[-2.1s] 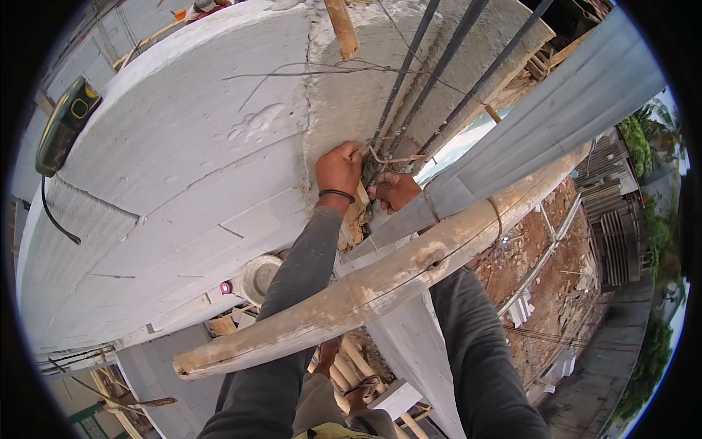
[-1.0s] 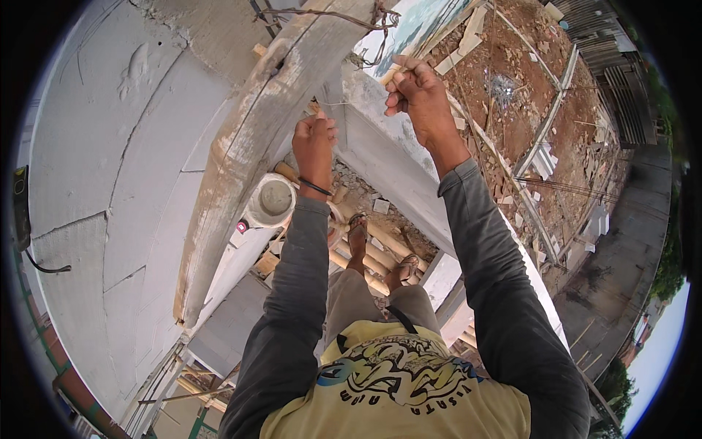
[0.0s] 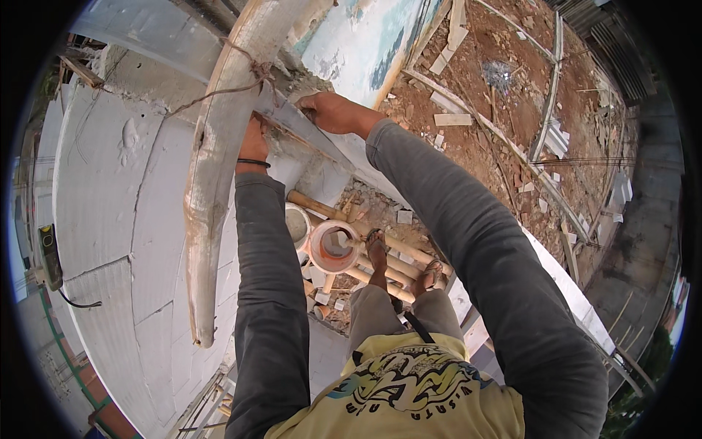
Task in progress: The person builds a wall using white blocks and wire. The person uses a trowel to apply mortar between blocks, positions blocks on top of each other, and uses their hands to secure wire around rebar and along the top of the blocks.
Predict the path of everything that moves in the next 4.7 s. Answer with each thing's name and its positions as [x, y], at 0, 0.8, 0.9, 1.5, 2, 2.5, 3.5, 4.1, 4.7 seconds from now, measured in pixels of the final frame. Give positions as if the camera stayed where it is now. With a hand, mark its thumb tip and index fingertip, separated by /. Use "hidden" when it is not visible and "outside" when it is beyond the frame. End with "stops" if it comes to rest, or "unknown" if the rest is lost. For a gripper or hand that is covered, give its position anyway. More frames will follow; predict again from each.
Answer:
thin white string: [279, 114] [285, 98] [286, 96] [293, 82] [318, 87] [317, 132] [250, 126] [248, 87] [242, 91]
left hand: [257, 107]/[257, 98] [240, 120]/[242, 124] [238, 119]/[239, 122] [279, 73]/[287, 76] [295, 79]/[298, 84] [275, 73]/[276, 75] [231, 140]/[238, 146] [224, 100]/[233, 106] [212, 106]/[220, 109]
right hand: [311, 111]/[300, 108] [368, 162]/[363, 163] [370, 161]/[364, 164] [299, 94]/[300, 94] [348, 87]/[335, 97] [360, 175]/[363, 156] [351, 110]/[353, 111] [438, 132]/[439, 140] [425, 138]/[424, 140]

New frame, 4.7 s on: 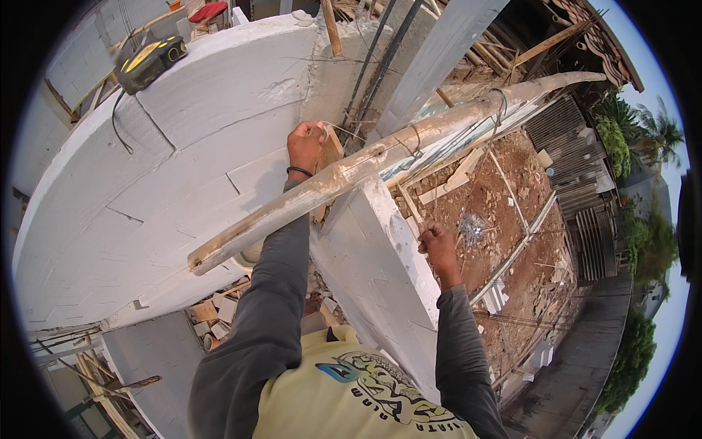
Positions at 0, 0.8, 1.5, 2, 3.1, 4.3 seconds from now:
thin white string: [347, 132] [377, 197] [391, 223] [395, 226] [409, 235] [405, 283]
left hand: [322, 122]/[321, 128] [305, 166]/[304, 170] [343, 190]/[343, 188] [352, 177]/[352, 170] [353, 202]/[357, 194] [327, 121]/[326, 129]
right hand: [422, 228]/[420, 230] [388, 233]/[384, 232] [414, 278]/[411, 274] [421, 287]/[417, 286] [420, 292]/[418, 288] [430, 350]/[427, 349]

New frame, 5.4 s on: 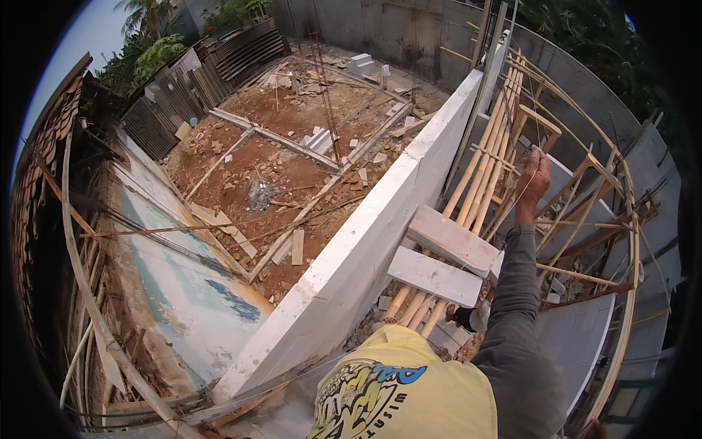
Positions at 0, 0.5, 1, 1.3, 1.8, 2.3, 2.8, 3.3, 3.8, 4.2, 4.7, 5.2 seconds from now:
thin white string: [510, 214] [335, 229] [230, 342] [218, 394] [212, 391] [211, 396] [210, 396] [212, 385] [207, 397] [216, 393] [206, 369] [186, 375]
left hand: [196, 425]/[201, 424] outside/[225, 435] outside outside/[242, 436] [246, 437]/[241, 432] [244, 438]/[244, 435] [237, 425]/[234, 419] [239, 423]/[235, 417] [242, 421]/[241, 416] [245, 423]/[244, 418] outside/[217, 438] [194, 426]/[190, 422]
right hand: [532, 151]/[530, 150] [385, 149]/[383, 147] [247, 309]/[249, 303] [237, 365]/[237, 359] [236, 371]/[240, 369] [232, 365]/[238, 363] [233, 379]/[237, 376] [238, 371]/[233, 365] [233, 377]/[221, 371] [240, 374]/[236, 369] [205, 339]/[211, 337] [187, 347]/[193, 351]

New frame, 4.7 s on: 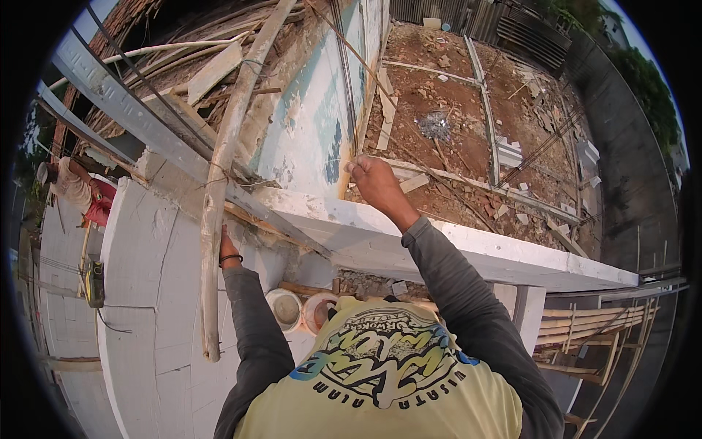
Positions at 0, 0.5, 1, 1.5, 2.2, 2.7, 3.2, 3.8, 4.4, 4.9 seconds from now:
thin white string: [302, 179] [280, 161] [274, 148] [578, 272] [474, 286] [433, 294] [458, 290] [477, 265] [458, 283] [443, 273]
left hand: [217, 222]/[218, 220] [214, 190]/[214, 184] [221, 188]/[220, 180] [250, 228]/[254, 228] [444, 283]/[459, 263] [422, 300]/[428, 290] [388, 217]/[392, 215] [374, 196]/[388, 215] [392, 271]/[391, 274] [338, 217]/[338, 224]
right hand: [350, 167]/[352, 171] [372, 163]/[362, 169] [392, 159]/[373, 163] [680, 261]/[676, 248] [485, 317]/[483, 319] [452, 307]/[449, 306] [501, 346]/[495, 340] [552, 312]/[547, 308] [520, 293]/[515, 293] [512, 317]/[515, 317]

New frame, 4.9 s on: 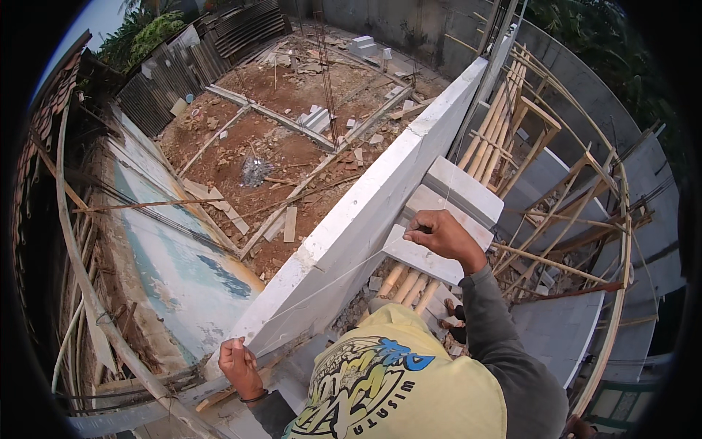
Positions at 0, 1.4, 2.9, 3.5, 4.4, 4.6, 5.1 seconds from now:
thin white string: [324, 288] [435, 234] [412, 252] [385, 281] [347, 227] stops
left hand: [234, 341]/[241, 344] [212, 296]/[222, 297] [315, 222]/[318, 229] [329, 190]/[331, 200] [327, 225]/[325, 223] stops
right hand: [409, 237]/[414, 233] [542, 169]/[541, 168] [481, 273]/[480, 269] [456, 356]/[452, 356] [461, 322]/[457, 323] [455, 329]/[452, 330] [452, 330]/[449, 331]

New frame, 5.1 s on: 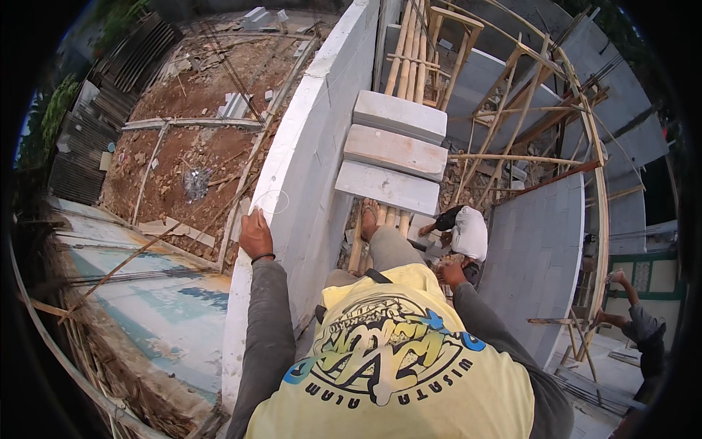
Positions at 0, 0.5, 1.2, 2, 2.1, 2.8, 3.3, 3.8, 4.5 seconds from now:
thin white string: [283, 205] [281, 206] [276, 210] [283, 206] [280, 207] [341, 217] [335, 199] [348, 209] [396, 122]
left hand: [258, 213]/[255, 209] [258, 216]/[255, 212] [250, 218]/[248, 216] [254, 217]/[252, 218] [251, 219]/[249, 220] [285, 223]/[285, 222] [314, 265]/[312, 263] [277, 257]/[276, 256] [282, 130]/[282, 130]
right hand: [437, 264]/[434, 266] [436, 265]/[433, 266] [442, 282]/[440, 284] [438, 255]/[438, 259] [437, 256]/[437, 260] [393, 214]/[390, 219] [361, 134]/[348, 139] [429, 144]/[420, 141] [508, 95]/[499, 90]

